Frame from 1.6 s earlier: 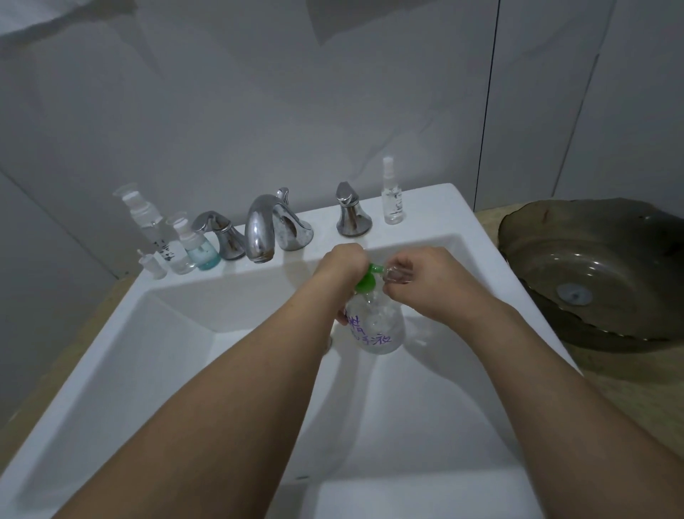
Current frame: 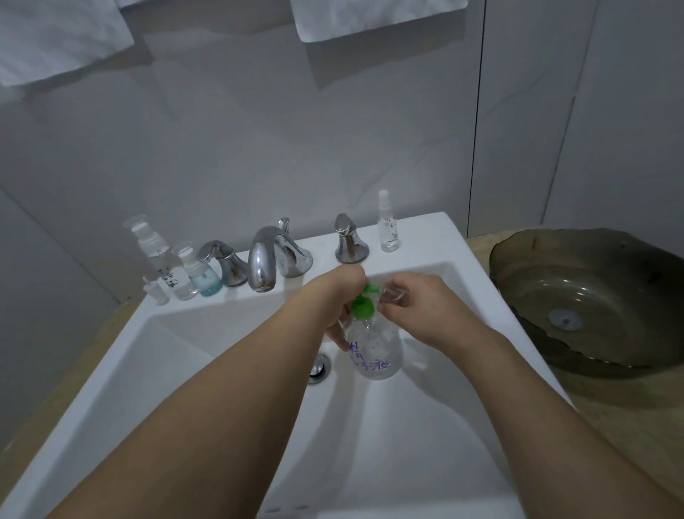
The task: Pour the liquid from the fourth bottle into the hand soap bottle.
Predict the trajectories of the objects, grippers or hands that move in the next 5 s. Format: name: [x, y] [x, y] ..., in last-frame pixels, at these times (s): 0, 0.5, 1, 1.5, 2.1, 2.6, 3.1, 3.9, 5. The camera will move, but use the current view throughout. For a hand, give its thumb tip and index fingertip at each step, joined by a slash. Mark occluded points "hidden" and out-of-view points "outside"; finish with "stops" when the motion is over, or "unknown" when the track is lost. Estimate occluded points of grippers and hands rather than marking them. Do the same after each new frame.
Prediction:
right hand: [382, 303]/[378, 297] [382, 308]/[380, 301] [383, 305]/[385, 304] [382, 308]/[389, 309] [381, 305]/[387, 308] [382, 307]/[389, 312] [379, 308]/[385, 306] stops

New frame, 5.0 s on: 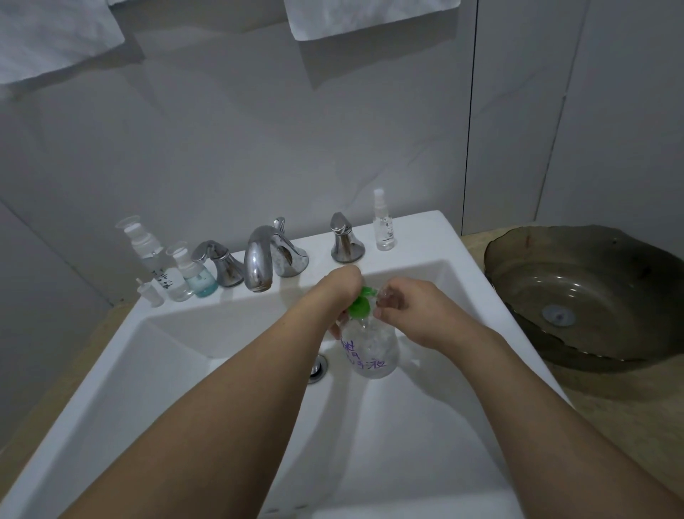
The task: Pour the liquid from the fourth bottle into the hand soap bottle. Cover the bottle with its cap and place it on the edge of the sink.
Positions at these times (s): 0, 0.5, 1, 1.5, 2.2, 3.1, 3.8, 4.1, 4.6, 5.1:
small clear spray bottle: [389, 297] [388, 295] [391, 298] [396, 298] [345, 353] [220, 325] [222, 329] [227, 331] [239, 330] [237, 331]
small white spray cap: [150, 293] [150, 293] [150, 293] [150, 293] [150, 293] [155, 300] [154, 288] [152, 286] [187, 302] [204, 313]
left hand: [352, 288]/[361, 308] [353, 290]/[364, 316] [349, 294]/[360, 308] [353, 286]/[359, 314] [297, 325]/[303, 336] [152, 300]/[154, 296] [156, 300]/[146, 296] [144, 294]/[142, 298] [182, 303]/[183, 296] [185, 307]/[190, 310]
right hand: [372, 307]/[380, 304] [371, 306]/[379, 305] [374, 312]/[386, 314] [378, 309]/[382, 304] [331, 350]/[335, 349] [203, 331]/[203, 330] [206, 335]/[208, 338] [210, 338]/[212, 340] [225, 337]/[232, 338] [223, 338]/[230, 338]

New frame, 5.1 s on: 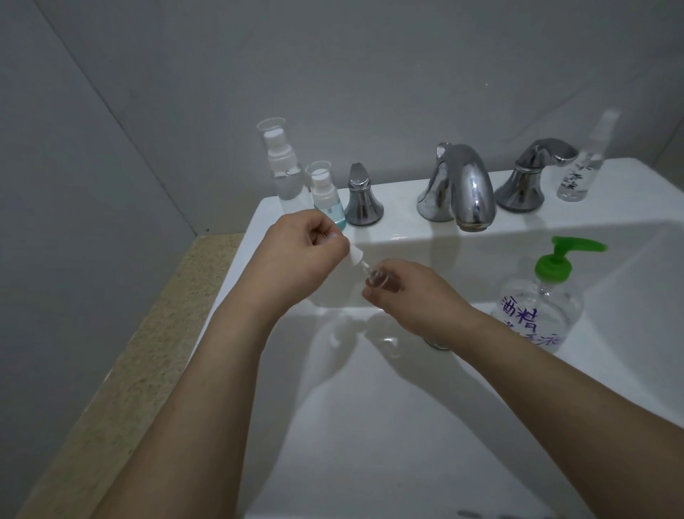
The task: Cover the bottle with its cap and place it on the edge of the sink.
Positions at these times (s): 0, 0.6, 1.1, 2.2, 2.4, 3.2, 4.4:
small white spray cap: [352, 253] [362, 269] [360, 268] [357, 271] [358, 271] [358, 261] [344, 256]
left hand: [340, 242]/[342, 246] [360, 247]/[339, 272] [358, 249]/[356, 256] [351, 249]/[353, 257] [353, 250]/[352, 256] [362, 267]/[364, 257] [353, 254]/[354, 255]

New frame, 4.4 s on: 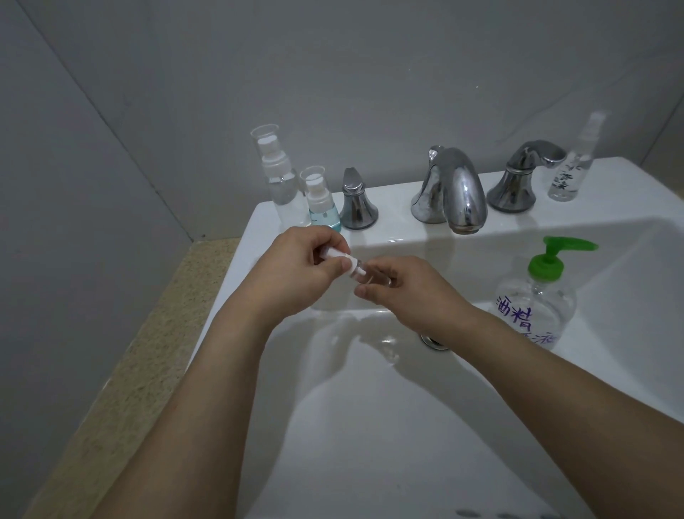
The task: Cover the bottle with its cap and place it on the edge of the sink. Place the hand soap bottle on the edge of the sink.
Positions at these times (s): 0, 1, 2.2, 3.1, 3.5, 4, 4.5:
small clear spray bottle: [373, 276] [393, 293] [504, 182] [474, 205] [486, 211] [483, 197] [483, 197]
small white spray cap: [340, 260] [363, 280] hidden hidden hidden [492, 161] [492, 161]
left hand: [349, 258]/[349, 258] [373, 284]/[371, 282] [530, 133]/[530, 124] [480, 159]/[483, 157] [509, 147]/[505, 113] [568, 286]/[539, 249] [574, 330]/[522, 284]
right hand: [355, 287]/[355, 283] [381, 310]/[378, 300] [638, 174]/[618, 155] [580, 194]/[569, 176] [598, 207]/[585, 180] [601, 308]/[590, 270] [582, 306]/[550, 294]

